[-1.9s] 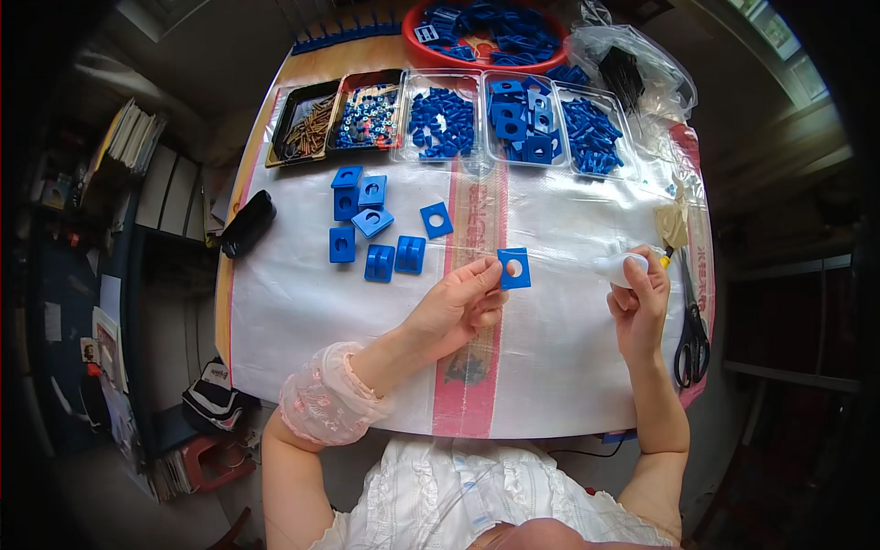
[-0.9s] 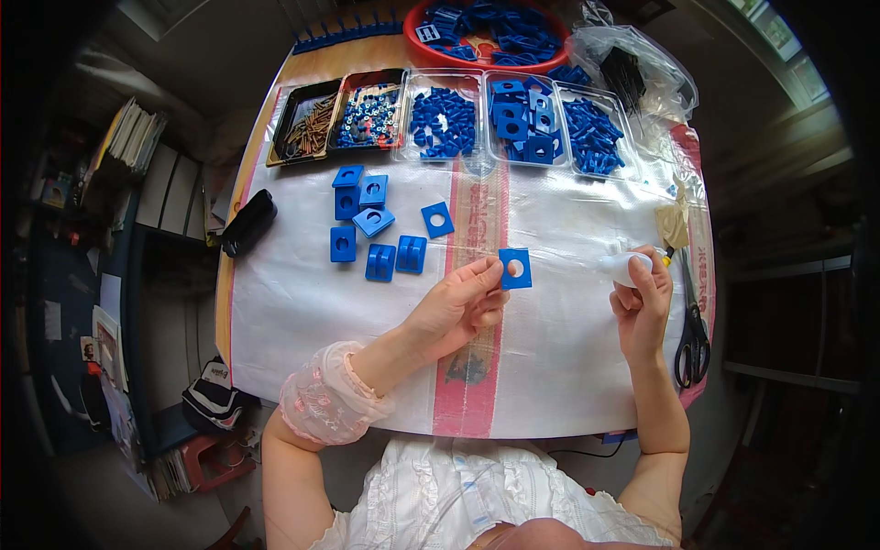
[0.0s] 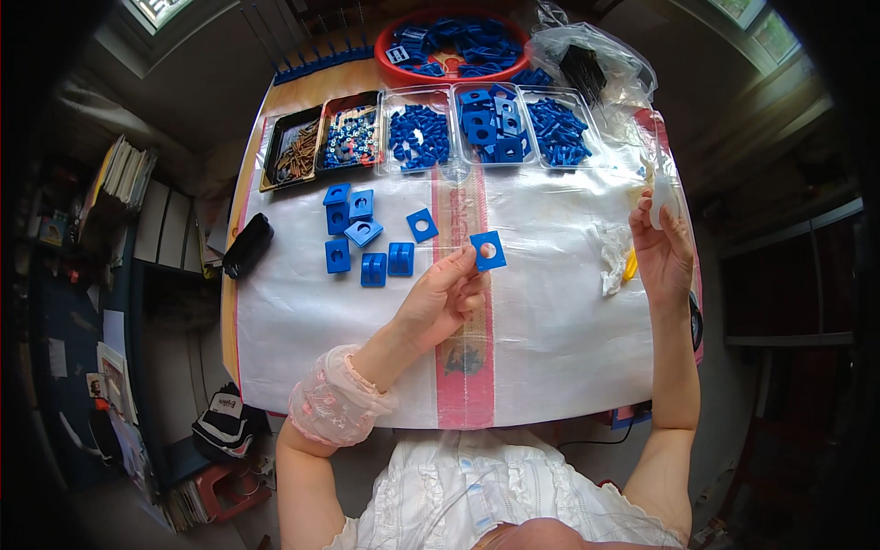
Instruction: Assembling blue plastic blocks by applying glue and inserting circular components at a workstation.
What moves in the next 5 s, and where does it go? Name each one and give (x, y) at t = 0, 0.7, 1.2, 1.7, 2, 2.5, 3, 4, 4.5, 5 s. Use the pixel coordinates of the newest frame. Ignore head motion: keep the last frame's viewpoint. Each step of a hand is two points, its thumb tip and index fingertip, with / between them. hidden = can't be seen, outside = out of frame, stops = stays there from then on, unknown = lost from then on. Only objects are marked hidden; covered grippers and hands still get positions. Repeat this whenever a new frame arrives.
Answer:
small translucent glue bottle: (663, 199) (607, 155) (596, 155) (585, 174) (560, 198) (557, 199) (558, 201) (553, 207) stops
right hand: (666, 209)/(658, 185) (609, 164)/(605, 153) (603, 158)/(598, 144) (580, 182)/(586, 165) (559, 207)/(566, 189) (556, 209)/(563, 193) (557, 211)/(562, 190) (493, 295)/(471, 229) (491, 284)/(467, 228) (489, 282)/(468, 225)

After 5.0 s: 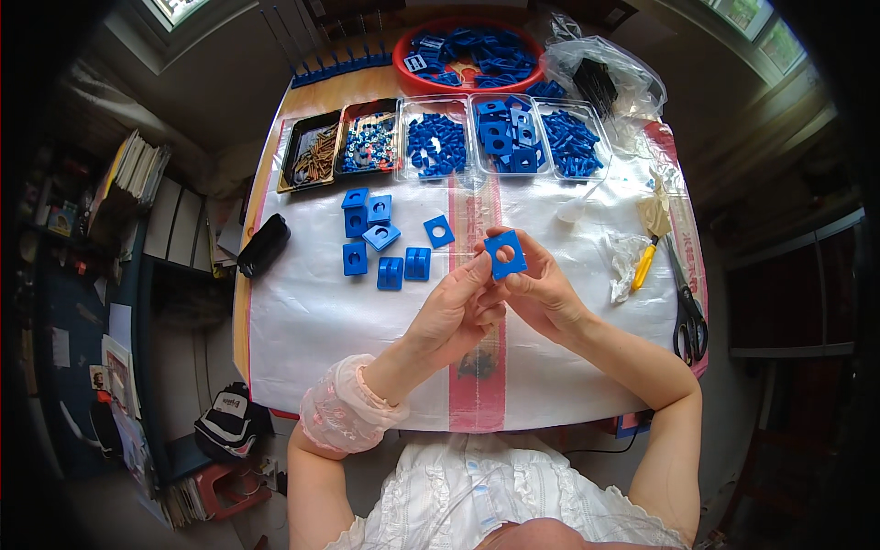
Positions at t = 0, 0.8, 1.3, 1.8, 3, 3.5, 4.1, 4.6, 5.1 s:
flat blue square plate with round hole: (505, 254) (512, 244) (528, 271) (518, 277) (538, 263) (536, 268) (534, 267) (533, 271) (530, 264)
blue ridged plastic block: (417, 264) (417, 264) (417, 264) (417, 264) (417, 264) (417, 264) (417, 264) (417, 264) (468, 255)
left hand: (481, 255)/(506, 255) (481, 248)/(511, 257) (498, 268)/(529, 277) (496, 271)/(526, 278) (212, 458)/(321, 520) (216, 495)/outside (203, 489)/(330, 540) (418, 264)/(396, 257) (466, 264)/(464, 257)
right hand: (509, 284)/(489, 229) (512, 275)/(499, 227) (547, 279)/(540, 249) (531, 294)/(531, 259) (548, 281)/(546, 249) (544, 284)/(541, 252) (544, 283)/(540, 253) (542, 288)/(541, 257) (540, 286)/(538, 249)

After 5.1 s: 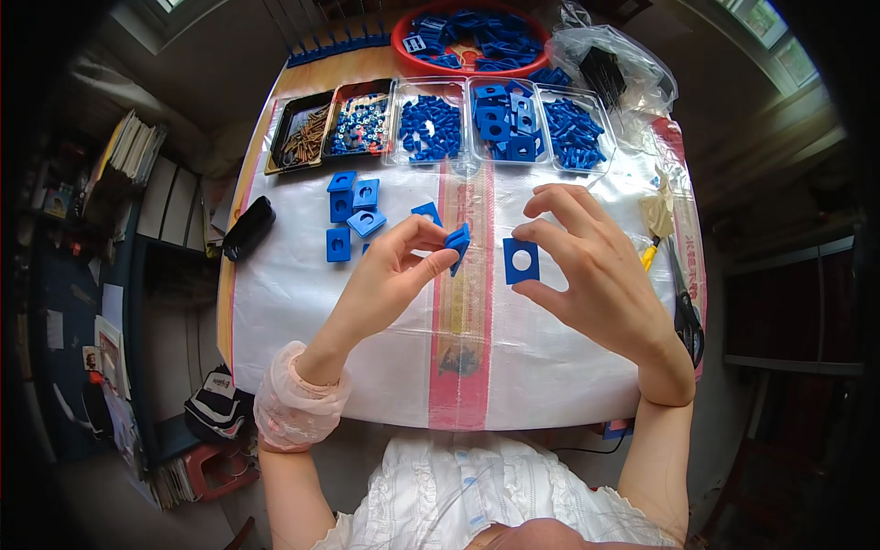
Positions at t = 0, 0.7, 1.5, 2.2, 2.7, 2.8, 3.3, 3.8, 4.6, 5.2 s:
flat blue square plate with round hole: (521, 260) (497, 265) stops
blue ridged plastic block: (457, 246) (499, 270) stops
left hand: (454, 255)/(453, 248) (480, 261)/(501, 267) (482, 266)/(505, 268) (481, 265)/(504, 269) stops
right hand: (530, 284)/(531, 245) (514, 284)/(508, 248) (509, 289)/(501, 253) stops

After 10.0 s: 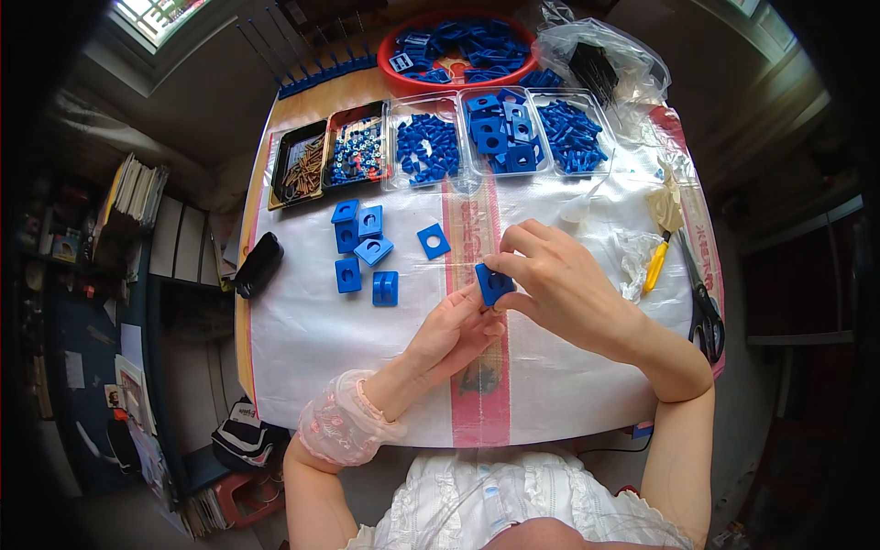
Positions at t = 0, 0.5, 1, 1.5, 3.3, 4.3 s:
left hand: (480, 283)/(501, 283) (481, 283)/(500, 283) (480, 282)/(499, 283) (480, 282)/(501, 283) (480, 281)/(501, 282) (480, 276)/(497, 262)

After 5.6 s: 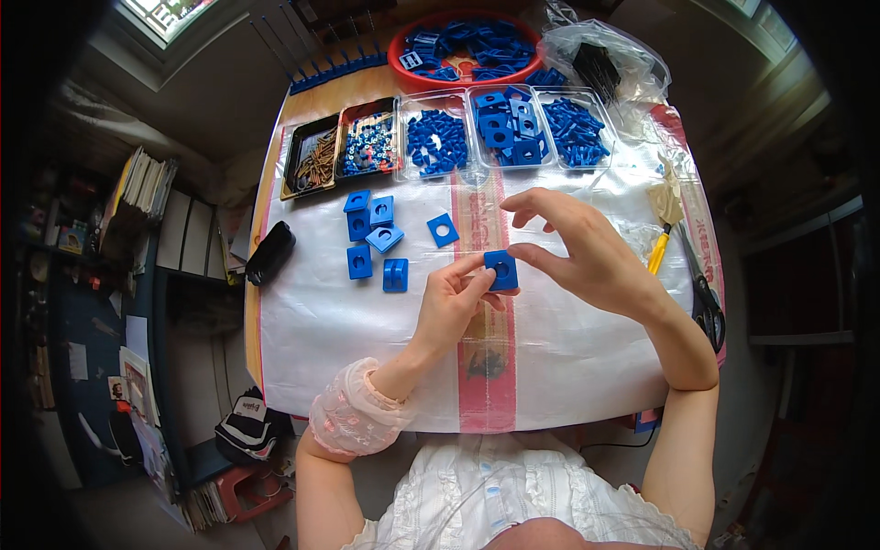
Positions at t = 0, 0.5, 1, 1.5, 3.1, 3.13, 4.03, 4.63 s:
flat blue square plate with round hole: (500, 269) (507, 276) (518, 285) (524, 283) (528, 287) stops
blue ridged plastic block: (502, 274) (507, 279) (518, 291) (524, 291) (528, 298) stops
left hand: (493, 268)/(507, 255) (501, 279)/(513, 263) (508, 290)/(519, 270) (516, 288)/(529, 265) (518, 296)/(531, 273) (518, 296)/(531, 273) (519, 295)/(532, 273) (522, 312)/(533, 274)
right hand: (520, 247)/(510, 203) (529, 275)/(510, 272) (531, 283)/(521, 284) (536, 280)/(528, 283) (536, 284)/(533, 288) stops

